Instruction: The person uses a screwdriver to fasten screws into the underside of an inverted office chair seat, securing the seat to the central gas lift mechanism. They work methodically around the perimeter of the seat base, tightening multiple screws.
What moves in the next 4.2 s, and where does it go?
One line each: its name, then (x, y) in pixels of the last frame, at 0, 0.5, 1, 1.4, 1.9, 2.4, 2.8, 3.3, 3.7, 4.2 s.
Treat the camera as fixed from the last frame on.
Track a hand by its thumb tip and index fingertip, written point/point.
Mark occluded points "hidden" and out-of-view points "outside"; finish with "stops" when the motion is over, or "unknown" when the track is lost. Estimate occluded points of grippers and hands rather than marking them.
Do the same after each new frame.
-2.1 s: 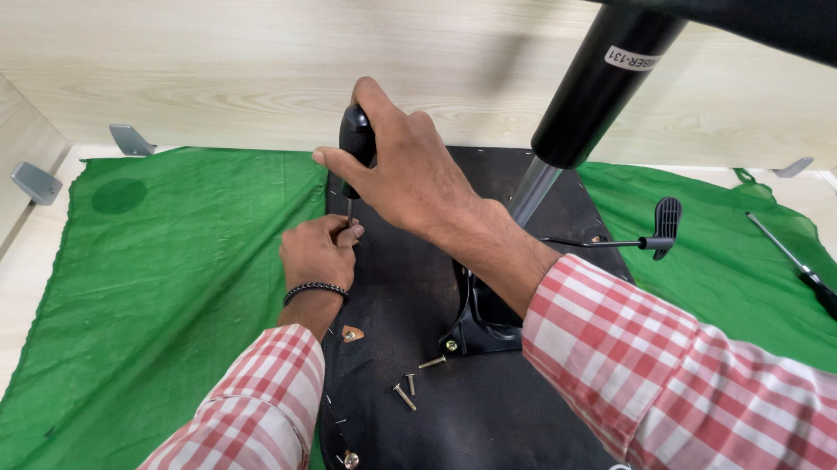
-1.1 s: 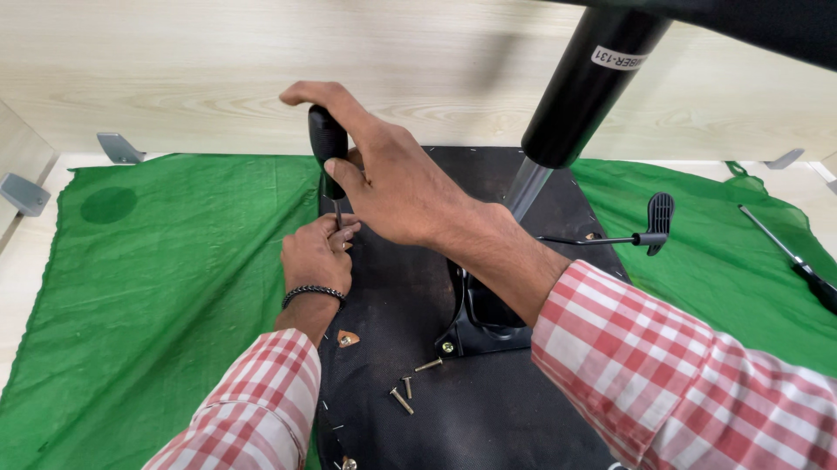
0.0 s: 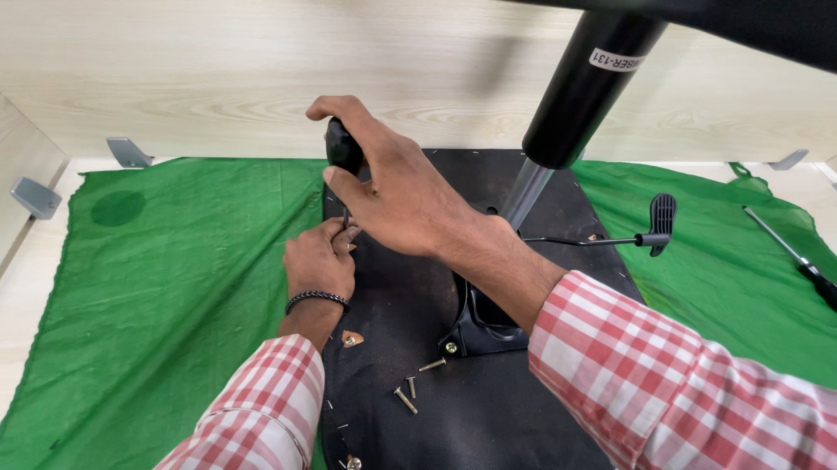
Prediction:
right hand: (329, 175)/(311, 112) (313, 175)/(312, 130) (324, 168)/(315, 126) (328, 170)/(294, 101) (336, 168)/(308, 97) (336, 163)/(307, 98) (325, 160)/(304, 105) (333, 158)/(319, 109) (325, 163)/(330, 107) (330, 176)/(330, 138)

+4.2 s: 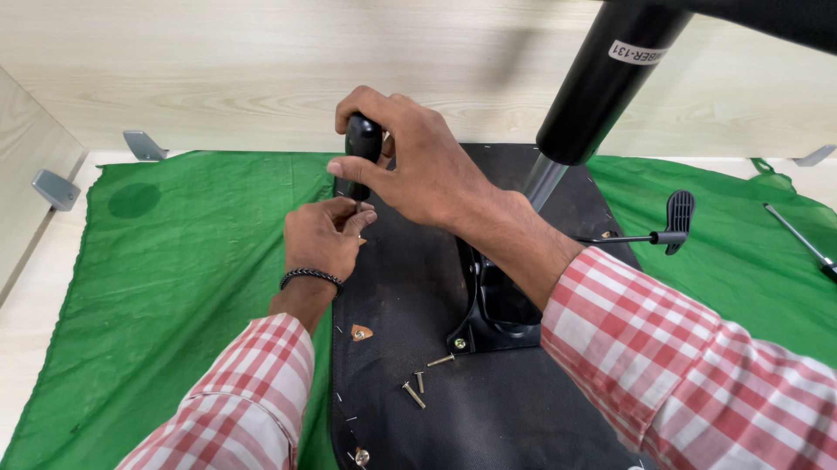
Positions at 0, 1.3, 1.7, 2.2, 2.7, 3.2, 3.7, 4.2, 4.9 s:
left hand: (367, 217)/(365, 212) (365, 210)/(373, 196) (355, 210)/(369, 205) (362, 214)/(371, 211) (364, 213)/(370, 210) (364, 211)/(369, 216) (361, 216)/(371, 208) stops
right hand: (341, 170)/(342, 132) (332, 154)/(309, 109) (327, 148)/(298, 103) (351, 159)/(308, 116) (334, 165)/(304, 116) (342, 160)/(300, 112) (346, 162)/(311, 118) (338, 158)/(318, 110) (358, 159)/(323, 115)

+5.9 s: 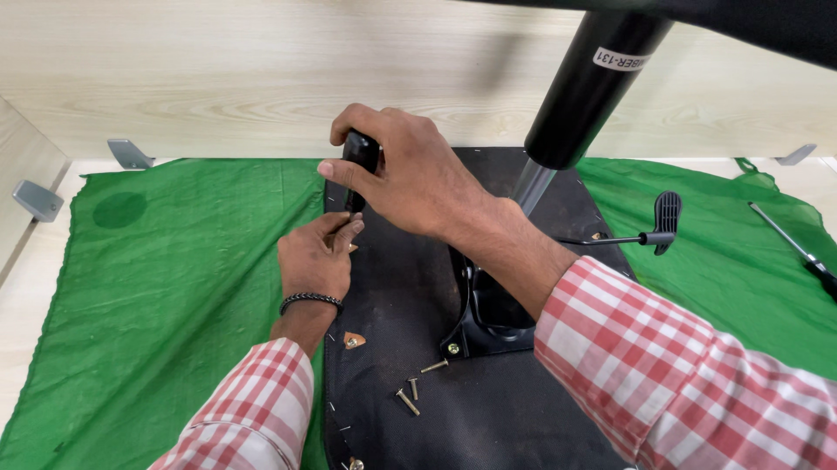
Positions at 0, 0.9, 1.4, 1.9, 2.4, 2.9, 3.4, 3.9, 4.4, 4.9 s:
black-handled screwdriver: (358, 174) (340, 170) (347, 169) (354, 181) (365, 188) (353, 177) (360, 178) (364, 182) (351, 177) (343, 176)
left hand: (356, 224)/(354, 218) (361, 214)/(360, 203) (354, 218)/(359, 211) (352, 225)/(361, 221) (363, 225)/(355, 235) (352, 226)/(362, 221) (360, 220)/(360, 215) (365, 221)/(353, 242) (357, 222)/(356, 220) (345, 224)/(358, 216)
right hand: (335, 174)/(344, 147) (334, 168)/(326, 119) (346, 162)/(333, 121) (337, 155)/(348, 133) (344, 171)/(402, 171) (366, 173)/(350, 126) (347, 163)/(383, 141) (340, 160)/(393, 154) (349, 156)/(359, 136) (350, 155)/(344, 128)

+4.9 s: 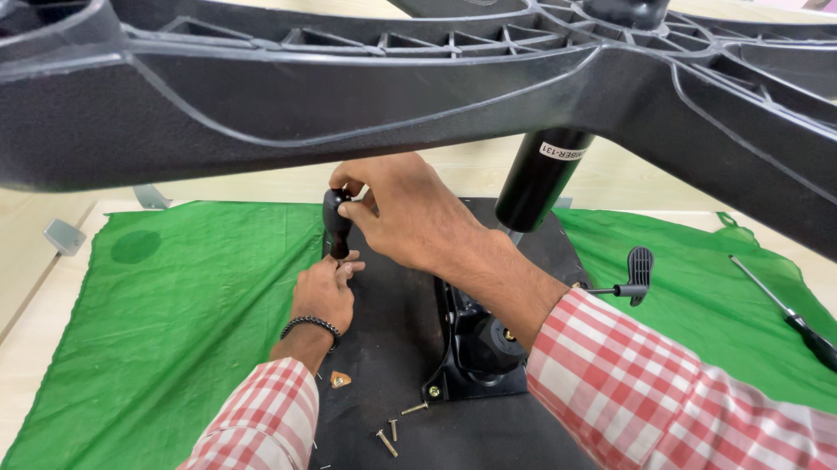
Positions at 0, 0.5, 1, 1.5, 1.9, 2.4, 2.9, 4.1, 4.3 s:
right hand: (344, 210)/(341, 187) (334, 221)/(347, 204) (347, 224)/(372, 213) (350, 229)/(334, 201) (345, 226)/(346, 192) (339, 222)/(353, 196) (337, 222)/(359, 195) (341, 217)/(333, 186) (345, 216)/(349, 196)

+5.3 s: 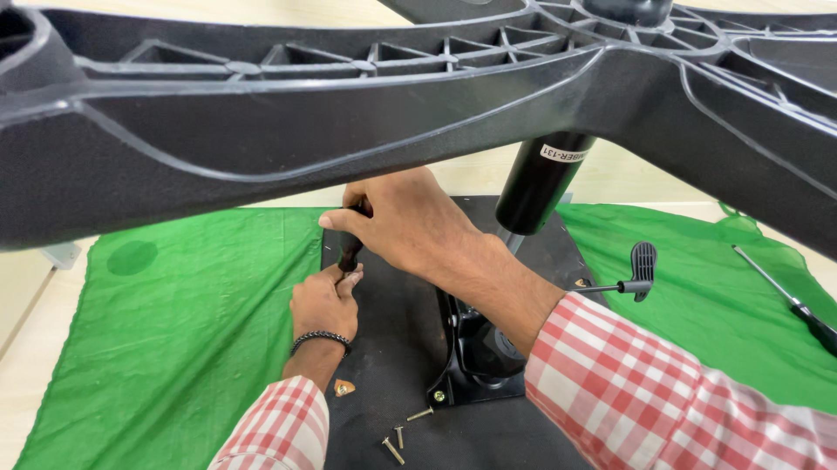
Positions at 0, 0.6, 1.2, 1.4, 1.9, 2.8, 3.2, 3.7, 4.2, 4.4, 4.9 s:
black-handled screwdriver: (352, 240) (353, 240) (345, 239) (346, 238) (351, 241) (341, 263) (341, 267) stops
left hand: (356, 275)/(357, 269) (355, 277)/(356, 274) (354, 274)/(355, 268) (347, 277)/(357, 270) (351, 273)/(358, 269) (349, 289)/(342, 285) stops
right hand: (326, 222)/(350, 221) (342, 230)/(378, 222) (344, 232)/(375, 217) (332, 229)/(340, 201) (331, 226)/(371, 222) (339, 251)/(366, 242) (343, 270)/(359, 246) (336, 244)/(353, 222) (366, 268)/(361, 257) (351, 268)/(350, 243) (357, 264)/(364, 242)

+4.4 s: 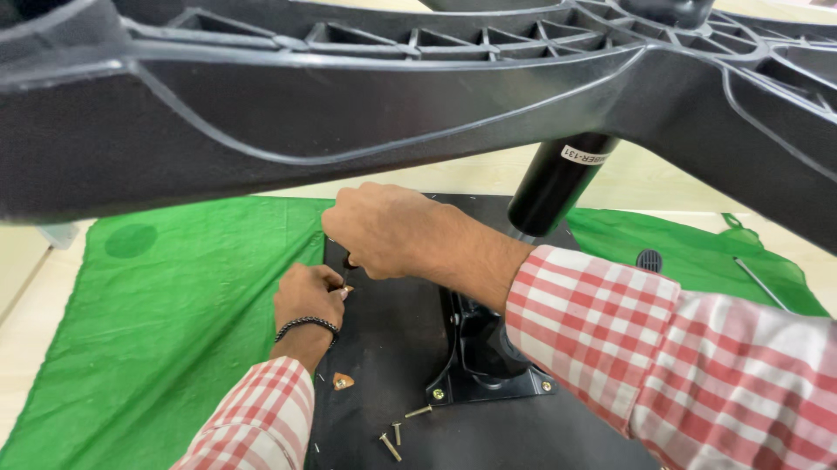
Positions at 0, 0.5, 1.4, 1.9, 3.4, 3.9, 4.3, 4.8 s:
black-handled screwdriver: (351, 260) (347, 262) (345, 262) (347, 265) (423, 271) (451, 263) (474, 284) (519, 329)
long metal screw: (418, 411) (418, 411) (418, 411) (418, 411) (418, 411) (418, 411) (437, 406) (422, 393)
left hand: (345, 291)/(338, 284) (345, 290)/(338, 286) (347, 289)/(338, 288) (347, 292)/(340, 293) (391, 375)/(366, 322) (426, 387)/(405, 357) (431, 396)/(421, 380) (405, 373)/(402, 368)
right hand: (351, 264)/(350, 239) (357, 260)/(365, 239) (356, 255)/(347, 243) (364, 261)/(355, 247) (417, 282)/(439, 237) (441, 270)/(463, 237) (462, 290)/(484, 260) (506, 334)/(534, 303)

